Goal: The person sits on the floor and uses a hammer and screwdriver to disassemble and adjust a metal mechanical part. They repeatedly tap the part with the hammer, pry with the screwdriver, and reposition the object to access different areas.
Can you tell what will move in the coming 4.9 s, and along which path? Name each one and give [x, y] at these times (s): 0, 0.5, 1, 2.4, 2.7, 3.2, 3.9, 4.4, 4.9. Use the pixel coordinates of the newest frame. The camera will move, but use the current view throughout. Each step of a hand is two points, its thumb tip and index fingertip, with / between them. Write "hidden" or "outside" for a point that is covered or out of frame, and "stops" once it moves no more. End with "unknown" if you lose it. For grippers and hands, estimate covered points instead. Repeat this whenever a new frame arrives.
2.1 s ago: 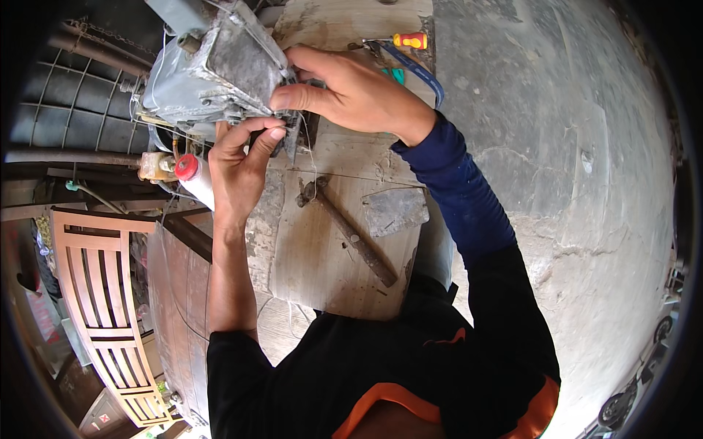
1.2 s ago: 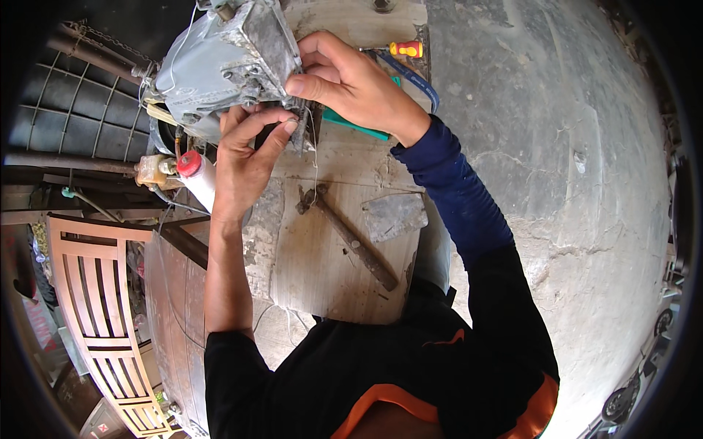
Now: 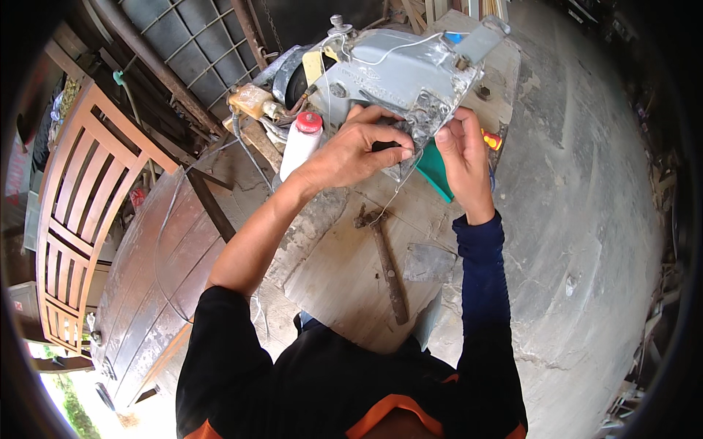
gray portable bag sewing machine with thread spool: [368, 75] [375, 71] [387, 71] [444, 96] [445, 108] [445, 101] [461, 97] [453, 67] [428, 60]
left hand: [404, 161]/[410, 147] [408, 154]/[414, 142] [421, 148]/[430, 131] [482, 166]/[485, 154] [483, 172]/[488, 164] [468, 183]/[474, 173] [466, 175]/[470, 168] [463, 146]/[466, 141] [437, 139]/[444, 133]
right hand: [434, 130]/[440, 111] [441, 128]/[445, 108] [416, 113]/[450, 92] [479, 128]/[483, 113] [480, 137]/[484, 122] [474, 145]/[488, 128] [486, 139]/[495, 128] [477, 111]/[497, 100] [441, 103]/[478, 87]

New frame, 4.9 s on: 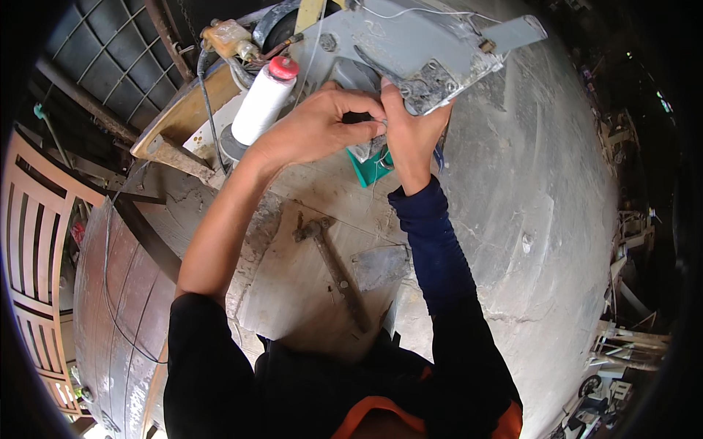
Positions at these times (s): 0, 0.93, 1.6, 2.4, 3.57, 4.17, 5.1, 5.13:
gray portable bag sewing machine with thread spool: [362, 38] [346, 36] [356, 63] [379, 119] [348, 73] [364, 139] [326, 182] [323, 186]
left hand: [378, 134]/[385, 124] [383, 120]/[382, 110] [374, 145]/[380, 136] [228, 178]/[228, 168] [206, 113]/[219, 124] [176, 142]/[181, 145] [104, 145]/[104, 148] [102, 150]/[103, 153]
right hand: [379, 88]/[424, 65] [385, 72]/[404, 55] [383, 107]/[396, 93] [399, 159]/[406, 147] [382, 118]/[402, 94] [385, 204]/[402, 180] [349, 239]/[364, 222] [347, 240]/[363, 223]

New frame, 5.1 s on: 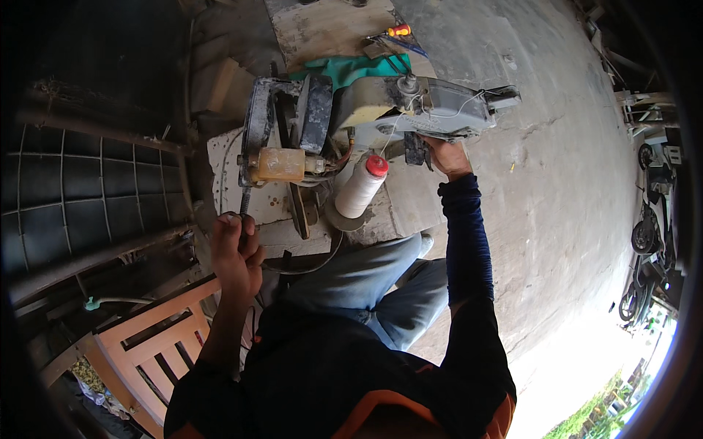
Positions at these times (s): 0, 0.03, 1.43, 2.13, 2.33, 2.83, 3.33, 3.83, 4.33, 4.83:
gray portable bag sewing machine with thread spool: [395, 112] [395, 115] [326, 101] [247, 125] [265, 137] [269, 136] [271, 129] [275, 131] [263, 138] [256, 128]
left hand: [232, 220]/[234, 221] [233, 224]/[234, 226] [148, 151]/[162, 139] [128, 191]/[142, 180] [149, 196]/[160, 183] [154, 193]/[168, 185] [151, 191]/[158, 185] [262, 236]/[261, 228] [335, 173]/[334, 166] [328, 158]/[323, 150]
right hand: [415, 136]/[415, 120] [415, 137]/[414, 122] [408, 129]/[406, 104] [328, 143]/[315, 98] [328, 153]/[319, 120] [321, 156]/[318, 121] [324, 155]/[334, 108] [329, 157]/[337, 113] [328, 153]/[330, 115] [382, 168]/[382, 136]

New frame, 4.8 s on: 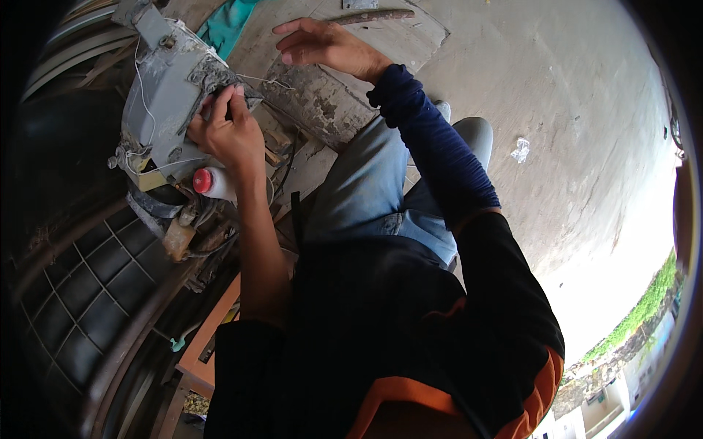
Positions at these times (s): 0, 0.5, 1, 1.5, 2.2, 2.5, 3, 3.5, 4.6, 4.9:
gray portable bag sewing machine with thread spool: [159, 121] [157, 120] [169, 122] [189, 121] [197, 118] [198, 117] [188, 115] [176, 116] [169, 121] [167, 123]
left hand: [237, 91]/[230, 89] [236, 95]/[228, 94] [236, 110]/[229, 103] [246, 110]/[233, 104] [247, 109]/[236, 104] [247, 110]/[238, 104] [245, 106]/[237, 97] [248, 93]/[239, 87] stops
right hand: [286, 61]/[274, 36] [249, 88]/[239, 79] [259, 77]/[253, 72] [259, 84]/[255, 78] [267, 79]/[265, 74] [271, 76]/[269, 71] [260, 84]/[261, 76] [255, 83]/[250, 77] [264, 90]/[250, 82] [336, 35]/[330, 22]

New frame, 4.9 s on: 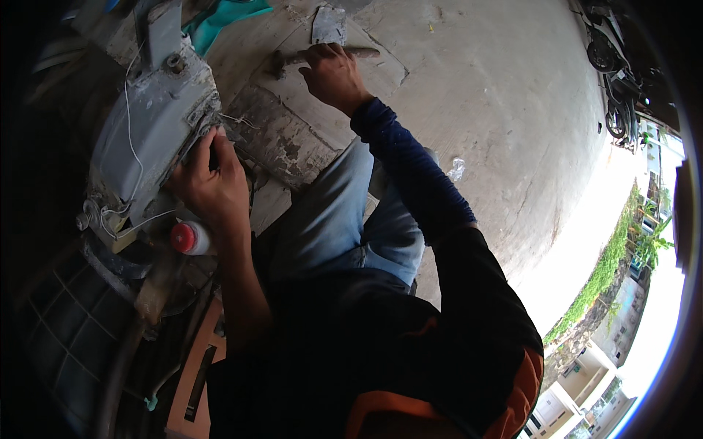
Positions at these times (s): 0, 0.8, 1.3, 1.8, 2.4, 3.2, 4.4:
gray portable bag sewing machine with thread spool: [130, 165] [135, 163] [143, 150] [145, 141] [151, 139] [159, 139] [167, 139]
ball-peen hammer with wooden handle: [323, 54] [322, 52] [316, 125] [291, 141] [282, 145] stops
right hand: [302, 71]/[297, 56] [308, 60]/[309, 51] [305, 137]/[308, 117] [289, 150]/[278, 123] [287, 152]/[274, 127] stops

